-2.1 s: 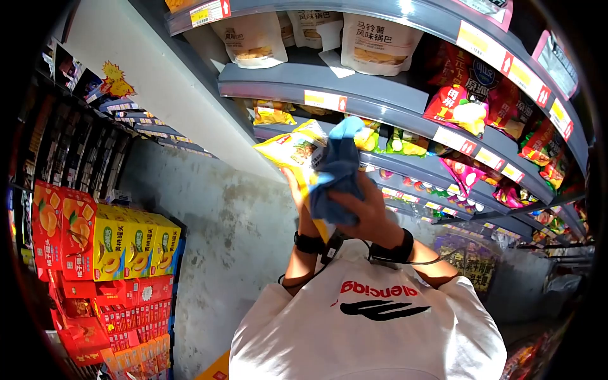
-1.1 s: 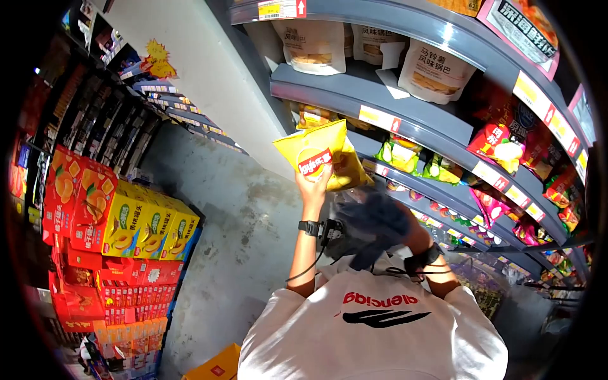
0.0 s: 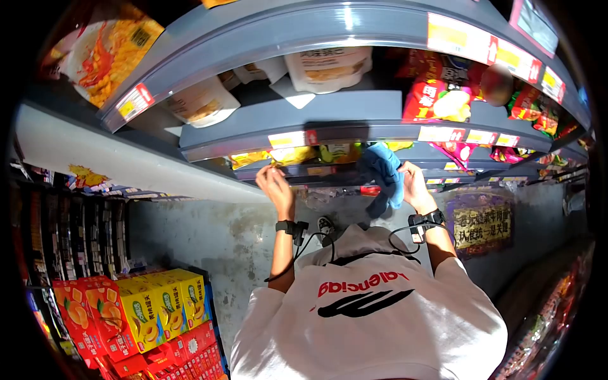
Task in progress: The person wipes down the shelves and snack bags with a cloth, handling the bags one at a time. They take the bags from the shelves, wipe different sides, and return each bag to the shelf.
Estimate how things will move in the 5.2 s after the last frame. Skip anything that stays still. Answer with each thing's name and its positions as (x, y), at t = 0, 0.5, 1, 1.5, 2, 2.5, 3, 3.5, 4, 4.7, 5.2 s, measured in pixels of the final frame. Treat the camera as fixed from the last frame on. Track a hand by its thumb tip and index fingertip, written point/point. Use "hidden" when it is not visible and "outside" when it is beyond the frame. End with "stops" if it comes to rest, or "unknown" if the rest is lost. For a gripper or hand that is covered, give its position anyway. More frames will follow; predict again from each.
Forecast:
blue cleaning cloth: (384, 176) (454, 203) (478, 183) (484, 174) (491, 161) (508, 160) (511, 168) (502, 164) (505, 182) (497, 192) (500, 178)
pink Lay's chip bag: (456, 152) (456, 152) (464, 153) (469, 158) (471, 191) (490, 185) (492, 195) (489, 197) (462, 200) (477, 207) (487, 202)
left hand: (274, 167)/(278, 170) (405, 173)/(404, 171) (465, 153)/(445, 130) (475, 168)/(458, 148) (481, 206)/(466, 192) (498, 204)/(487, 185) (496, 207)/(488, 192) (494, 216)/(485, 201) (471, 219)/(451, 206) (476, 215)/(471, 195) (483, 200)/(480, 188)
right hand: (399, 165)/(386, 164) (468, 189)/(461, 184) (490, 170)/(485, 168) (489, 166)/(480, 162) (493, 175)/(492, 159) (508, 173)/(510, 154) (511, 184)/(510, 166) (506, 164)/(502, 155) (508, 178)/(497, 174) (502, 205)/(496, 190) (505, 183)/(499, 177)

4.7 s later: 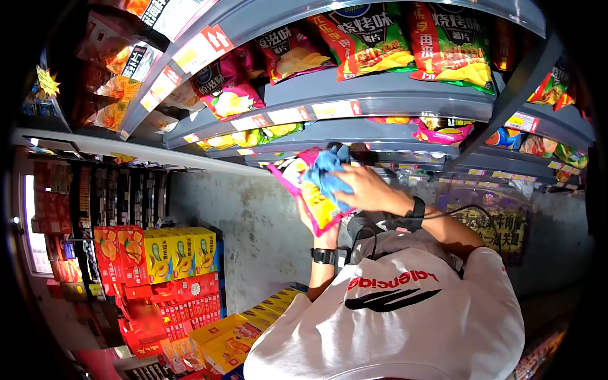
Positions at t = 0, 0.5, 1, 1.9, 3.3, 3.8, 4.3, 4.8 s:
blue cleaning cloth: (329, 174) (347, 157) (398, 185) (419, 177) (355, 101) (378, 99) (401, 99) (397, 96)
pink Lay's chip bag: (312, 189) (338, 186) (317, 140) (356, 129) hidden (350, 132) stops
left hand: (296, 195)/(313, 175) (321, 182)/(337, 170) (320, 135)/(294, 139) (361, 128)/(339, 116) (323, 97)/(316, 89) stops
right hand: (339, 191)/(332, 172) (353, 164)/(356, 157) (396, 183)/(393, 180) (419, 175)/(414, 166) (345, 119)/(334, 93) (370, 121)/(359, 91) (398, 122)/(387, 90) (387, 116)/(383, 85)

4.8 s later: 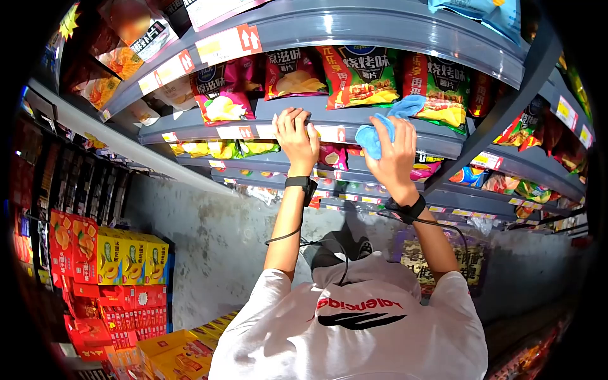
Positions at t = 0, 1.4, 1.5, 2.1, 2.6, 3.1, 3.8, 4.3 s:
blue cleaning cloth: (382, 128) (374, 124) (366, 125) (356, 128) (367, 127) (347, 132) (286, 125) (285, 119)
left hand: (311, 122)/(308, 111) (314, 122)/(309, 111) (314, 124)/(310, 113) (360, 159)/(350, 126) (352, 137)/(352, 109) (316, 130)/(324, 113) (261, 104)/(273, 98) (281, 106)/(273, 104)
right hand: (369, 146)/(373, 117) (360, 140)/(368, 116) (353, 140)/(361, 113) (358, 149)/(352, 107) (358, 145)/(364, 106) (355, 139)/(355, 117) (303, 129)/(308, 112) (293, 126)/(295, 110)

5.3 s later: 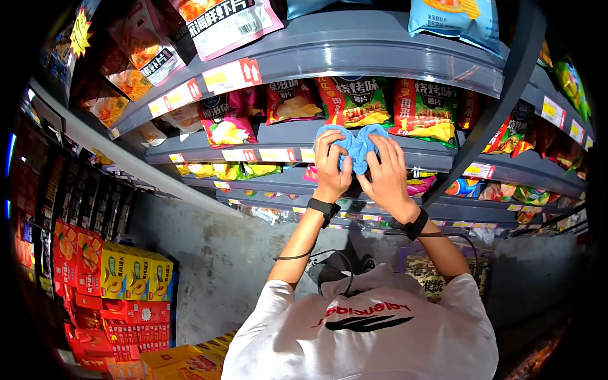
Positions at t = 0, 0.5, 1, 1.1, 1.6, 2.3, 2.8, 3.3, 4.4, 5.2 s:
blue cleaning cloth: (354, 145) (351, 145) (314, 143) (303, 153) (346, 15) (373, 21) (347, 32) (260, 51) (148, 101) (121, 112)
left hand: (352, 152)/(344, 151) (346, 142)/(337, 128) (304, 139)/(299, 139) (292, 152)/(289, 148) (322, 7)/(320, 11) (352, 6)/(342, 21) (347, 32)/(329, 18) (263, 51)/(246, 42) (141, 95)/(141, 94) (116, 112)/(117, 109)
right hand: (362, 169)/(370, 154) (364, 156)/(364, 135) (322, 165)/(319, 148) (317, 173)/(313, 156) (356, 37)/(353, 15) (380, 39)/(381, 30) (366, 47)/(369, 30) (281, 64)/(278, 40) (163, 110)/(149, 101) (125, 122)/(117, 118)

